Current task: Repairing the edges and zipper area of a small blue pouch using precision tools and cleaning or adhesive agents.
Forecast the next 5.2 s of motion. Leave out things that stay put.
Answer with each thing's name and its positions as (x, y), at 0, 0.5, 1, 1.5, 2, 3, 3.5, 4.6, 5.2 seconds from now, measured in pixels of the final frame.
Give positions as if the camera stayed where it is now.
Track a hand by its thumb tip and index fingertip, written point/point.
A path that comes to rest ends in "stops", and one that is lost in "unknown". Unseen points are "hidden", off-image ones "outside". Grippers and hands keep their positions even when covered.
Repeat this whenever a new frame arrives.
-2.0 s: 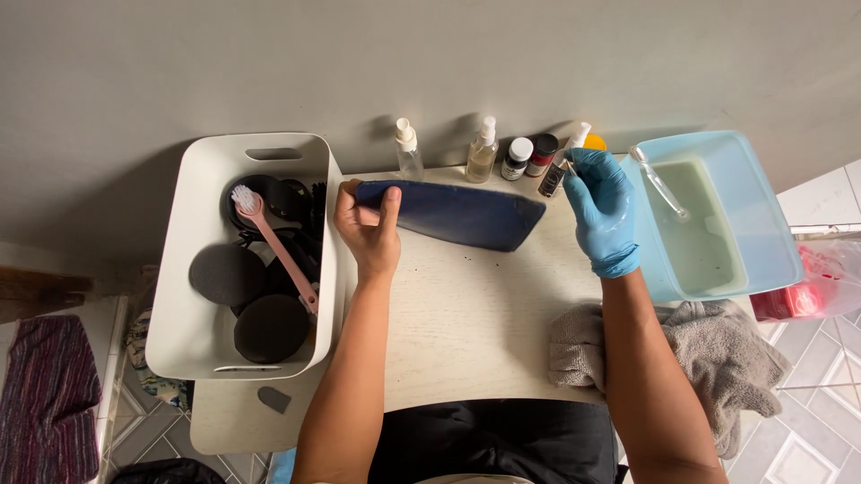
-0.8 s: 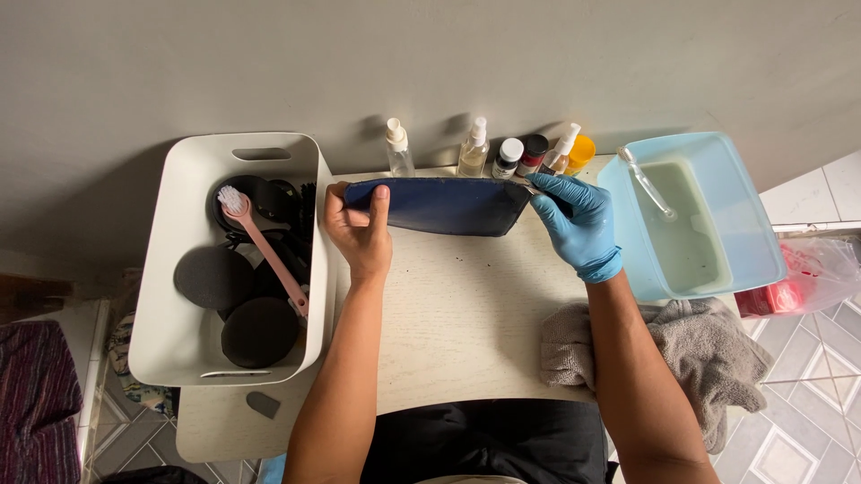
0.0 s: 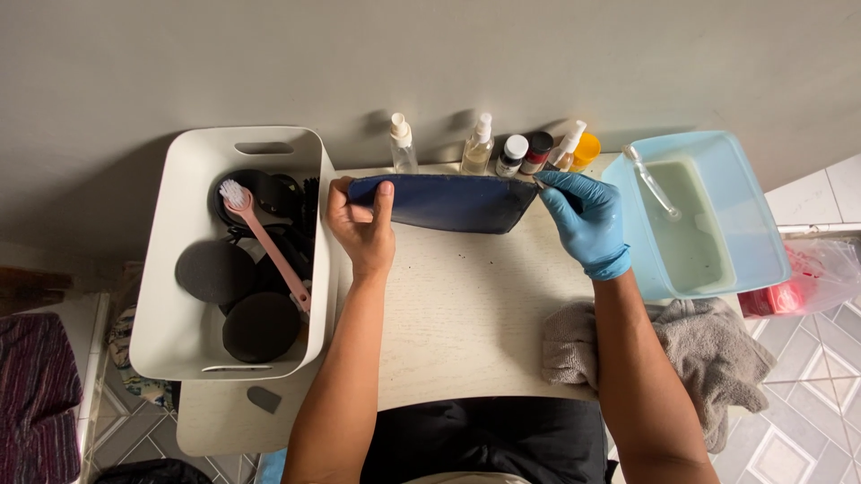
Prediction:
navy blue zip pouch with wrist strap: (444, 203) (450, 202) (482, 208) (486, 228) (472, 240) (469, 229) (467, 235) (471, 257) (475, 213)
black-handled thread snips: (552, 190) (555, 192) (594, 173) (578, 181) (552, 193) (566, 183) (561, 182) (560, 182) (563, 175)
left hand: (389, 179)/(371, 197) (398, 179)/(384, 194) (399, 186)/(421, 180) (422, 197)/(435, 183) (430, 196)/(428, 186) (470, 277)/(473, 268) (444, 287)/(444, 271) (428, 275)/(441, 271) (423, 231)/(435, 217)
right hand: (541, 185)/(541, 174) (525, 190)/(527, 185) (560, 172)/(563, 186) (553, 183)/(554, 197) (536, 191)/(536, 181) (549, 181)/(541, 170) (547, 183)/(539, 170) (544, 184)/(535, 170) (554, 179)/(543, 168)

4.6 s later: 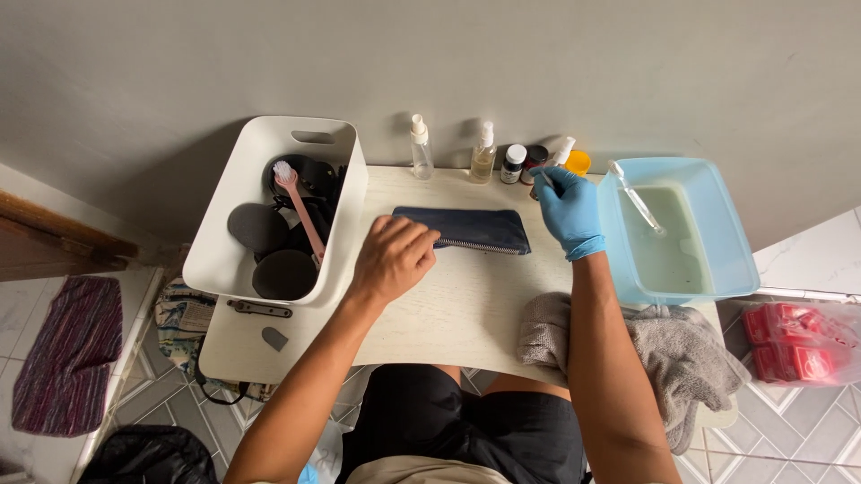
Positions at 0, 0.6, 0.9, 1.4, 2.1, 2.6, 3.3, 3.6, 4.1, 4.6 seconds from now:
navy blue zip pouch with wrist strap: (461, 229) (470, 194) (456, 228) (471, 234) stops
black-handled thread snips: (550, 183) (555, 180) (559, 181) (546, 187) (520, 199) (512, 197) (493, 198) stops
left hand: (425, 239)/(435, 237) (418, 185)/(429, 177) (419, 198)/(431, 193) (434, 268)/(455, 255) (464, 215)/(470, 209) (465, 208)/(472, 208) (453, 196)/(462, 188) stops
right hand: (536, 183)/(530, 171) (547, 183)/(539, 173) (548, 178)/(541, 168) (533, 186)/(525, 176) (504, 194)/(499, 190) (494, 200)/(498, 215) (477, 200)/(481, 186) (476, 201)/(476, 188) (473, 195)/(475, 177) (473, 202)/(475, 181)

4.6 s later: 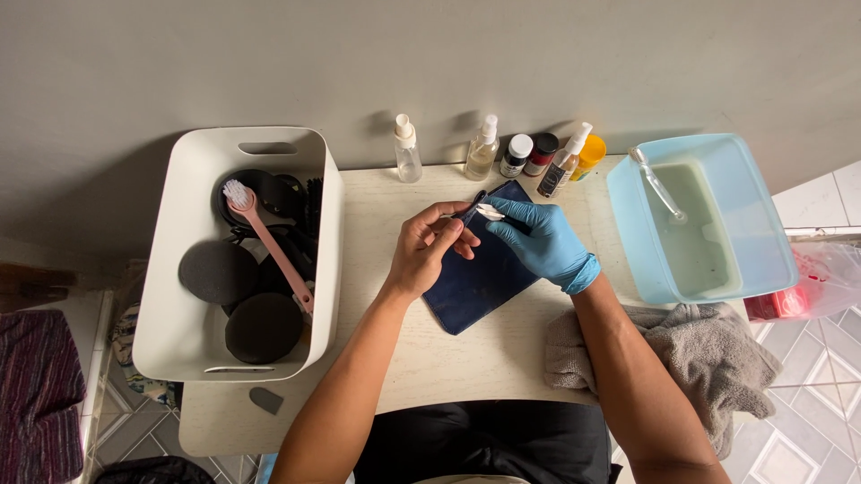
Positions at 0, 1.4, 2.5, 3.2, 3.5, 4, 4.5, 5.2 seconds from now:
black-handled thread snips: (506, 219) (529, 215) (509, 233) (506, 226) (517, 207) (507, 228) stops
left hand: (458, 224)/(472, 209) (466, 226)/(485, 210) (460, 225)/(478, 231) (482, 236)/(488, 220) (468, 228)/(479, 223) stops
right hand: (482, 223)/(482, 197) (507, 210)/(506, 217) (489, 241)/(507, 263) (484, 223)/(484, 234) (507, 208)/(501, 191) (486, 233)/(485, 210) (484, 238)/(481, 221) (483, 238)/(480, 220)

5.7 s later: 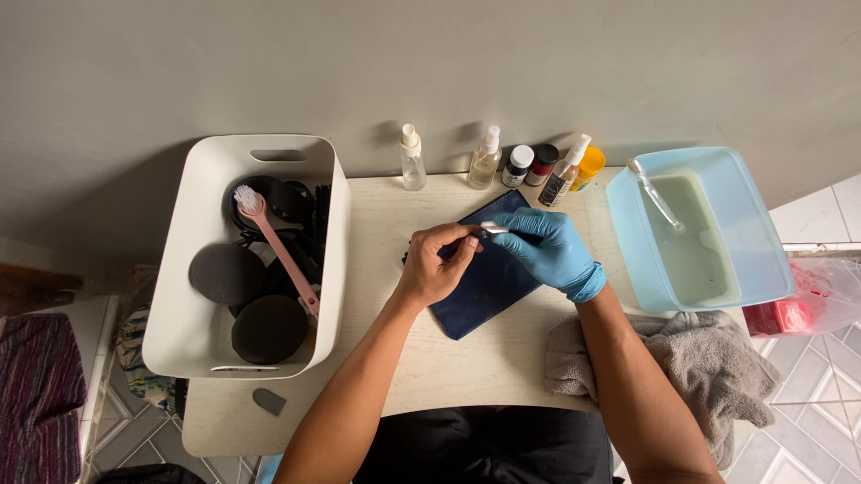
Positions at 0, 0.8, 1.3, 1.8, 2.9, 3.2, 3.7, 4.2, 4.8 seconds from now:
black-handled thread snips: (510, 231) (527, 214) (513, 217) (503, 227) (524, 218) (535, 208) (531, 214) (511, 218) (502, 227)
left hand: (472, 234)/(486, 232) (475, 246)/(481, 239) (473, 232)/(482, 235) (472, 235)/(481, 238) (481, 244)/(484, 235) (453, 243)/(456, 226) (476, 232)/(476, 226) (468, 228)/(464, 225) (472, 232)/(472, 227)
right hand: (491, 233)/(485, 221) (505, 212)/(505, 202) (498, 222)/(504, 199) (484, 236)/(484, 215) (503, 217)/(502, 206) (512, 204)/(513, 197) (501, 214)/(504, 196) (487, 222)/(488, 207) (481, 236)/(480, 210)

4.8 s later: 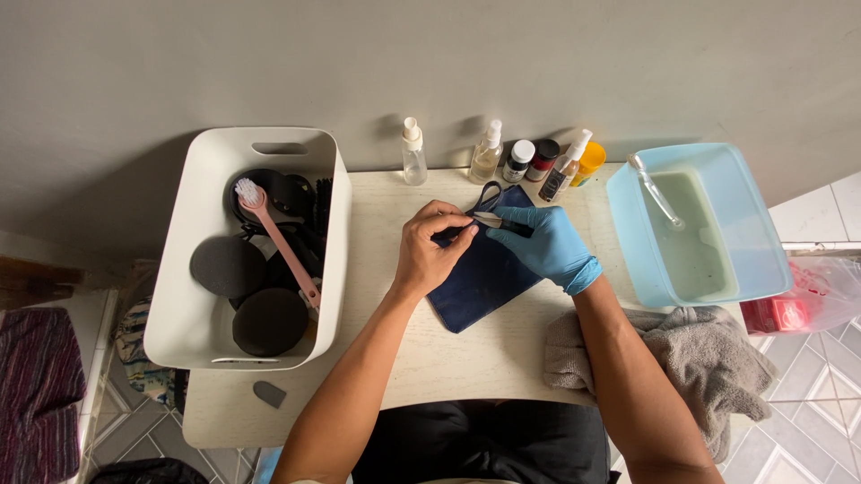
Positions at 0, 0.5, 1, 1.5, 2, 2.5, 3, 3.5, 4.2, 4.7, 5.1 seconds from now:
black-handled thread snips: (503, 223) (507, 222) (528, 205) (533, 200) (528, 214) (537, 213) (538, 210) (538, 207) (517, 215) (495, 235) (496, 225)
left hand: (474, 227)/(473, 223) (474, 223)/(470, 218) (459, 222)/(465, 209) (446, 224)/(456, 213) (452, 228)/(461, 225) (449, 222)/(458, 218) (462, 235)/(465, 233) (471, 238)/(478, 216) (480, 234)/(483, 214) (486, 233)/(481, 231) (479, 222)/(480, 225)
right hand: (482, 232)/(481, 206) (484, 224)/(483, 207) (504, 208)/(513, 190) (514, 203)/(522, 189) (510, 220)/(515, 219) (513, 218)/(529, 224) (522, 218)/(533, 220) (512, 219)/(512, 204) (501, 221)/(501, 205) (478, 244)/(470, 217) (492, 234)/(486, 216)

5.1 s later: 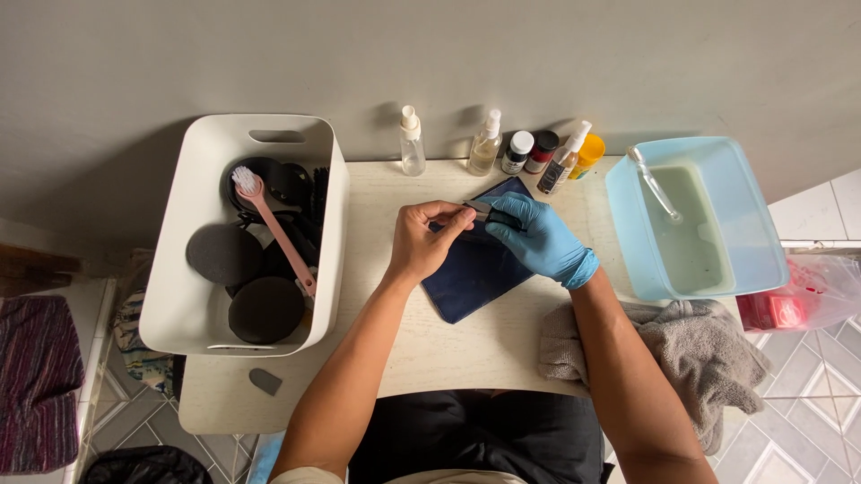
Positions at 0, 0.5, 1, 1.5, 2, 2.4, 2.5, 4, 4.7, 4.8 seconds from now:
black-handled thread snips: (492, 215) (520, 194) (507, 203) (504, 205) (503, 210) (503, 210) (502, 209) (506, 203) (502, 215) (504, 218)
small gray blade cap: (264, 380) (264, 380) (264, 380) (264, 380) (264, 380) (264, 380) (254, 380) (423, 229) hidden hidden
left hand: (476, 211)/(476, 215) (434, 192)/(451, 196) outside outside (338, 396)/(332, 382) (254, 381)/(232, 363) (253, 381)/(236, 365) (444, 229)/(450, 226) (460, 229)/(464, 226) (457, 227)/(461, 222)
right hand: (488, 224)/(483, 205) (514, 205)/(513, 182) (502, 211)/(490, 188) (503, 215)/(489, 202) (498, 219)/(482, 198) (499, 218)/(499, 219) (500, 219)/(505, 224) (493, 214)/(492, 188) (487, 228)/(497, 221) (480, 238)/(498, 231)

